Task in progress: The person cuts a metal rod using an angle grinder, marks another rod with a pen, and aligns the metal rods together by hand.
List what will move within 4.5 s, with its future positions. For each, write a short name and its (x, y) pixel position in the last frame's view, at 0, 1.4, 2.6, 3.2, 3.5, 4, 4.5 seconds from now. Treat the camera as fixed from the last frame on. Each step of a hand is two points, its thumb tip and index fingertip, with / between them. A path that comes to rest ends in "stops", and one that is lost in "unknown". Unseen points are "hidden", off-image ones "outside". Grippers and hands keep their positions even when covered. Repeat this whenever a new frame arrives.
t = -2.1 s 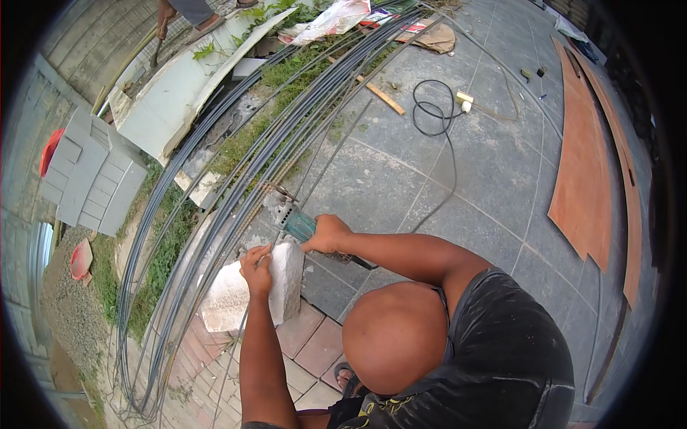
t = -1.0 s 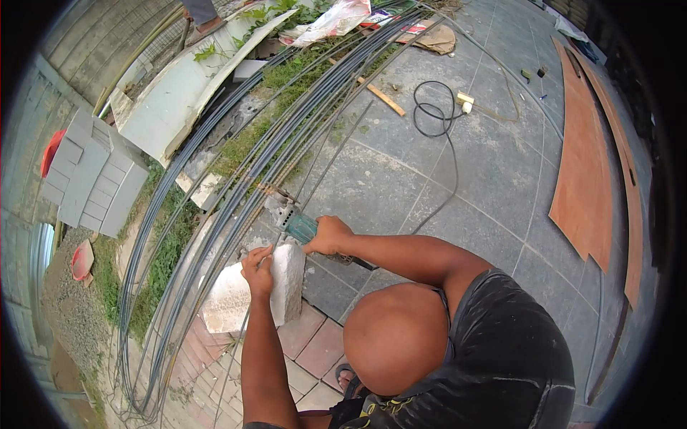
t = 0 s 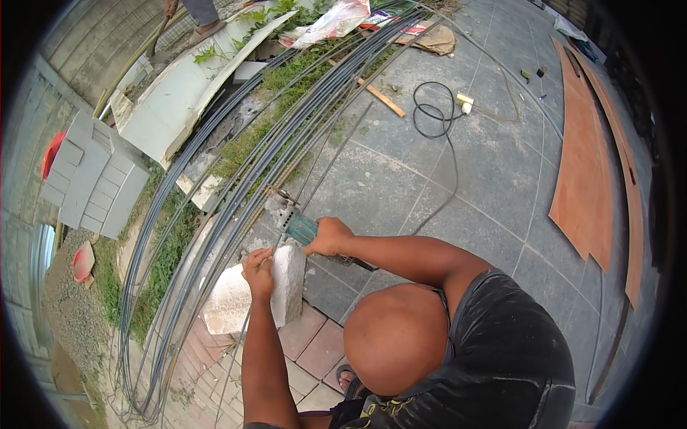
teal angle grinder: hidden (303, 229) (302, 230) (303, 230) (312, 211) (442, 147) (465, 150)
long metal rod: (247, 319) (247, 319) (247, 319) (248, 319) (246, 320) (242, 301) (242, 301)
left hand: (271, 261)/(271, 249) (271, 261)/(271, 249) (272, 261)/(271, 251) (271, 261)/(271, 250) (270, 262)/(269, 252) (301, 208)/(286, 189) (349, 130)/(341, 111)

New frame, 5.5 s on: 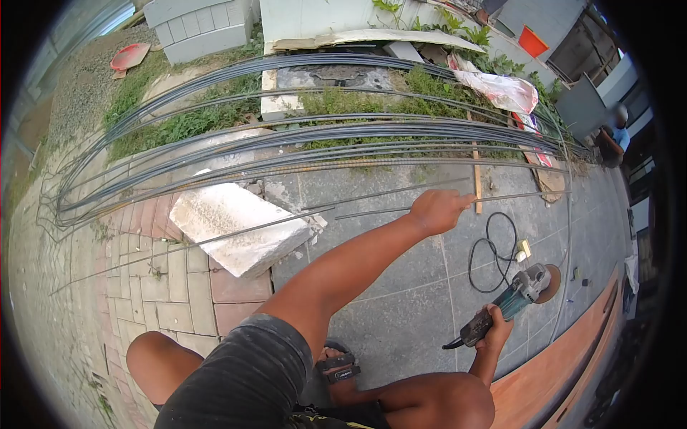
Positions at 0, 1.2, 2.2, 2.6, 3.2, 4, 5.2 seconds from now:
teal angle grinder: (511, 304) (471, 280) (461, 272) (464, 276) (460, 278) (457, 290) (460, 306)
long metal rod: (193, 245) (166, 255) (222, 233) (258, 221) (268, 220) (197, 243) (249, 221)
short cut metal rod: (464, 201) (253, 220) (293, 208) (333, 196) (345, 196) (302, 204) (404, 161)
left hand: (462, 210)/(474, 198) (199, 243)/(200, 238) (270, 217)/(272, 214) (308, 205)/(311, 198) (320, 204)/(322, 195) (312, 196)/(318, 196) (405, 157)/(407, 159)
right hand: (492, 306)/(493, 305) (450, 288)/(450, 286) (438, 284)/(442, 282) (442, 287)/(444, 285) (437, 288)/(440, 286) (438, 303)/(443, 302) (441, 317)/(448, 314)

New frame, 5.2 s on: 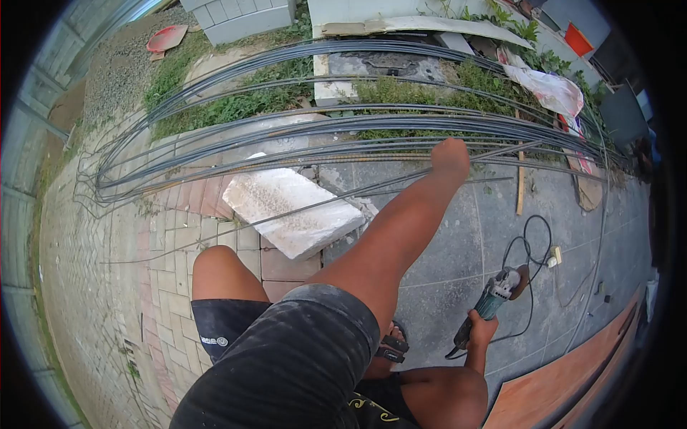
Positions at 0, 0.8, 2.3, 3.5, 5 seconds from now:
teal angle grinder: (489, 304) (358, 294) (325, 235) (324, 233) (316, 216)
long metal rod: (306, 208) (298, 194) (309, 195) (309, 194) (340, 196)
short cut metal rod: (456, 163) (457, 170) (456, 173) (457, 174) (478, 275)
left hand: (457, 158)/(458, 160) (463, 167)/(467, 168) (462, 171)/(465, 173) (461, 171)/(464, 173) (588, 323)/(598, 310)
right hand: (471, 312)/(478, 310) (346, 317)/(364, 308) (315, 253)/(337, 250) (313, 251)/(335, 247) (308, 240)/(333, 230)

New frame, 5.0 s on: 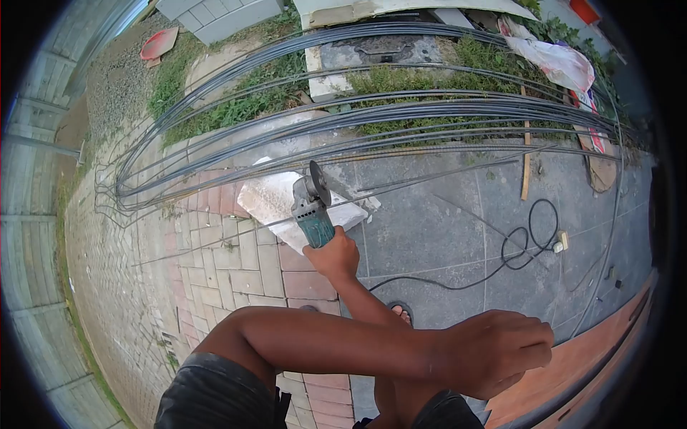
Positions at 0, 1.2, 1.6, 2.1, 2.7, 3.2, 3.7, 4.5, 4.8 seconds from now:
teal angle grinder: (316, 225) (437, 230) (433, 221) (371, 214) stops
long metal rod: (335, 205) (330, 193) (324, 196) (322, 201) (335, 195) (338, 192) stops
left hand: (522, 366)/(533, 360) (260, 224)/(255, 229) (261, 225)/(259, 231) (270, 220)/(266, 215) (320, 215)/(320, 211) stops
right hand: (309, 248)/(332, 235) (418, 248)/(432, 240) (416, 238)/(427, 232) (360, 236)/(381, 226) stops

